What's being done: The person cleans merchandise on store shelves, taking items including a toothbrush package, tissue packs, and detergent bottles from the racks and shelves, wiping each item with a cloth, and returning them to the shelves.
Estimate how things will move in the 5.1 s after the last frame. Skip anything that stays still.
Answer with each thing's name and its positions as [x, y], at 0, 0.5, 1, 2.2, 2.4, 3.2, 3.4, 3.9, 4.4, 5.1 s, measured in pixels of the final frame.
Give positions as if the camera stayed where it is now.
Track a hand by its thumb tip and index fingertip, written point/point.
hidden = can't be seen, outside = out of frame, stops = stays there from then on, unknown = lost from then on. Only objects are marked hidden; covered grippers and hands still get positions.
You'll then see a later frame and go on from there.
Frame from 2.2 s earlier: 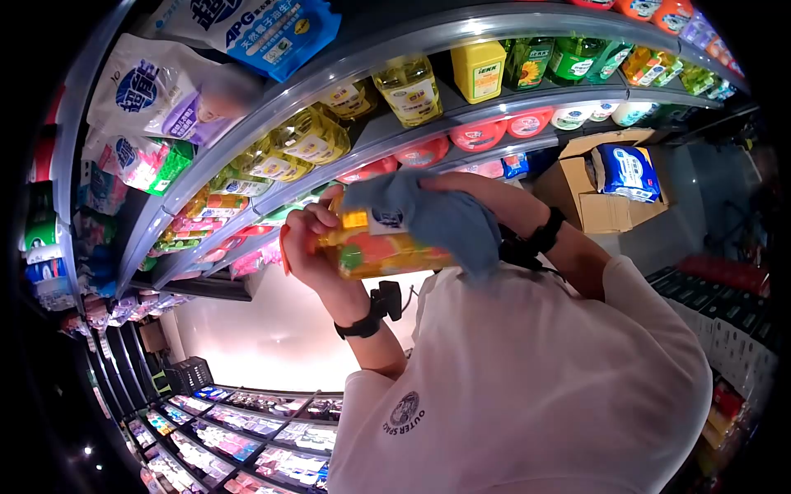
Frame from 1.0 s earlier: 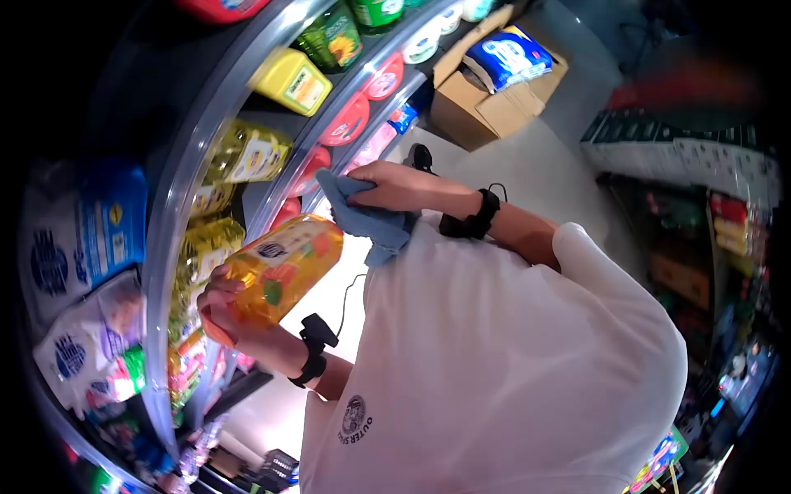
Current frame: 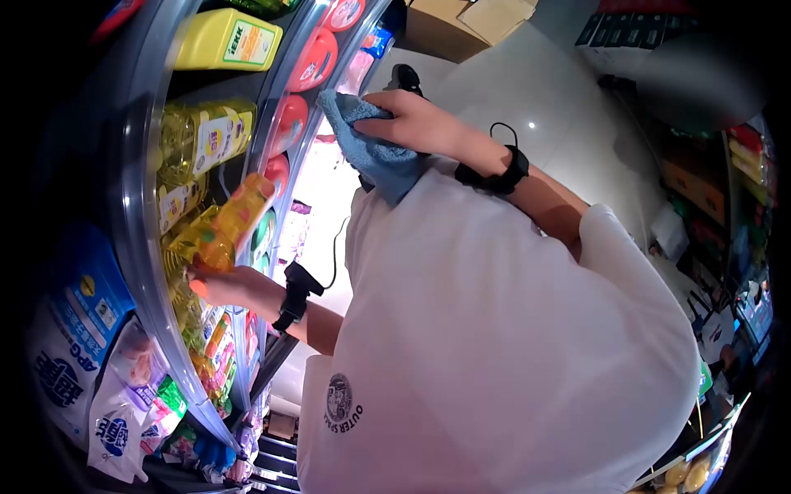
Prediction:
yellow dish soap bottle with orange pump: [230, 228] [210, 245] [196, 208] [205, 189] stops
blue cleaning cloth: [373, 151] [376, 164] [389, 149] [365, 81] [379, 45] [434, 7] outside outside outside outside
left hand: [192, 266]/[195, 259] [178, 297]/[179, 282] [157, 247]/[162, 241] [357, 104]/[350, 113] [370, 77]/[362, 83] outside outside outside outside outside
right hand: [360, 125]/[359, 119] [363, 146]/[359, 139] [380, 127]/[373, 123] [397, 103]/[390, 86] [405, 78]/[393, 50] [453, 43]/[431, 64] [402, 19]/[379, 24] outside outside [424, 9]/[419, 11]

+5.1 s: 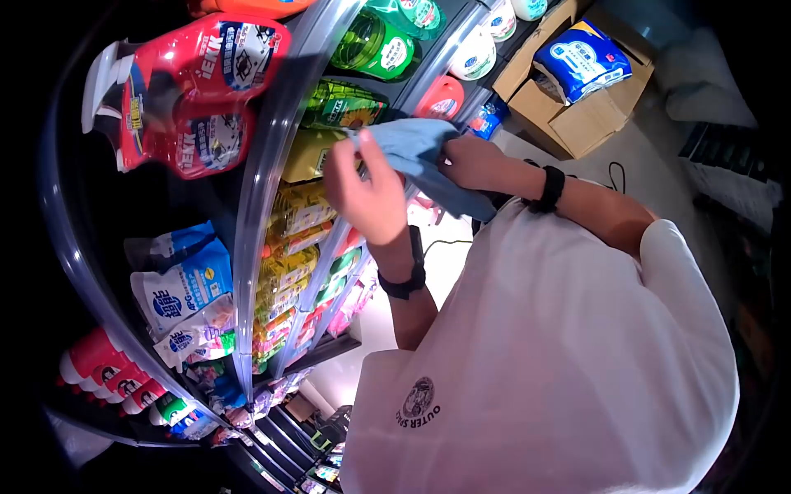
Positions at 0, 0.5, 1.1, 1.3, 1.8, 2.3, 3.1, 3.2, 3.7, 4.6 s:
blue cleaning cloth: [423, 158] [407, 153] [425, 125] [451, 116] [486, 114] [498, 98] [472, 137] [469, 145] [511, 177] [370, 167]
green dish soap bottle with sunflower label: [345, 107] [345, 107] [345, 107] [345, 107] [345, 106] [354, 114] [453, 181] [459, 197] [443, 207] [432, 213]
left hand: [363, 135]/[359, 150] [451, 141]/[442, 146] [457, 177]/[451, 160] [347, 156]/[332, 146] [297, 87]/[289, 88] [335, 103]/[330, 99] [413, 181]/[414, 162] [410, 194]/[412, 179] [367, 160]/[381, 123] [347, 250]/[388, 187]
right hand: [443, 170]/[447, 165] [417, 151]/[406, 155] [430, 116]/[415, 120] [462, 110]/[439, 102] [519, 89]/[489, 96] [520, 67]/[493, 72] [464, 142]/[441, 135] [470, 152]/[423, 134] [467, 149]/[441, 164] [334, 188]/[320, 160]

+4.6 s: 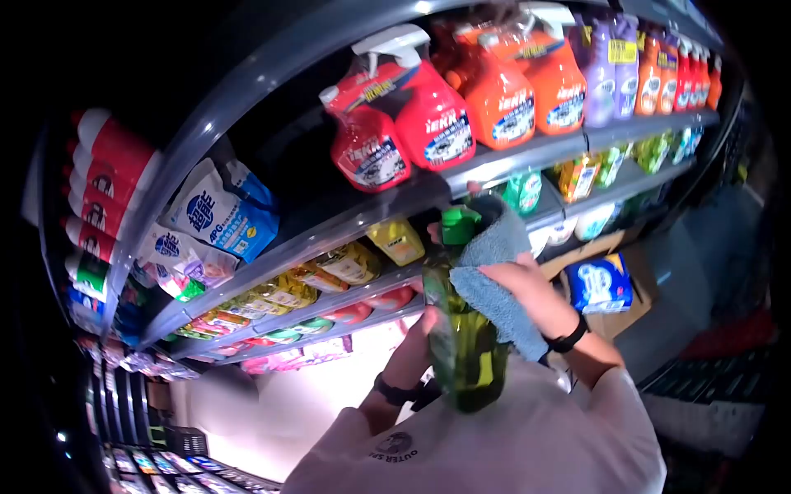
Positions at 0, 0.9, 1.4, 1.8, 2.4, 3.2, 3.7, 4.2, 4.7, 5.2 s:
blue cleaning cloth: [498, 274] [495, 276] [492, 319] [515, 334] [550, 327] [571, 313] [564, 301] [509, 285] [475, 238] [461, 243]
green dish soap bottle with sunflower label: [465, 327] [471, 323] [454, 323] [459, 329] [501, 324] [527, 288] [506, 282] [466, 269] [450, 233] [442, 214]
left hand: [419, 309]/[458, 293] [433, 299]/[459, 296] [403, 271]/[412, 272] [405, 245]/[418, 254] [481, 291]/[481, 292] [525, 243]/[522, 241] [506, 280]/[497, 277] [485, 245]/[480, 241] [451, 217]/[443, 219] [441, 197]/[435, 190]
right hand: [479, 270]/[469, 250] [479, 256]/[471, 250] [464, 302]/[451, 296] [498, 306]/[467, 316] [530, 311]/[516, 310] [546, 342]/[575, 285] [536, 317]/[565, 272] [505, 280]/[510, 295] [467, 234]/[456, 239] [459, 234]/[459, 223]

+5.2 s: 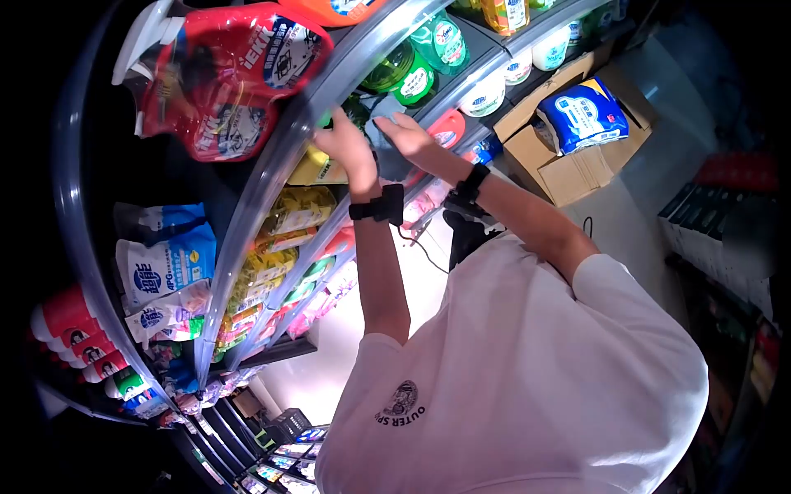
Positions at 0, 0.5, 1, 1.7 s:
blue cleaning cloth: [388, 138] [413, 113] [446, 179] [475, 131]
left hand: [334, 106]/[326, 101] [414, 136]/[401, 131] [432, 127]/[424, 132] [484, 157]/[475, 156]
right hand: [379, 131]/[376, 118] [418, 112]/[401, 123] [429, 153]/[453, 166] [458, 155]/[452, 145]

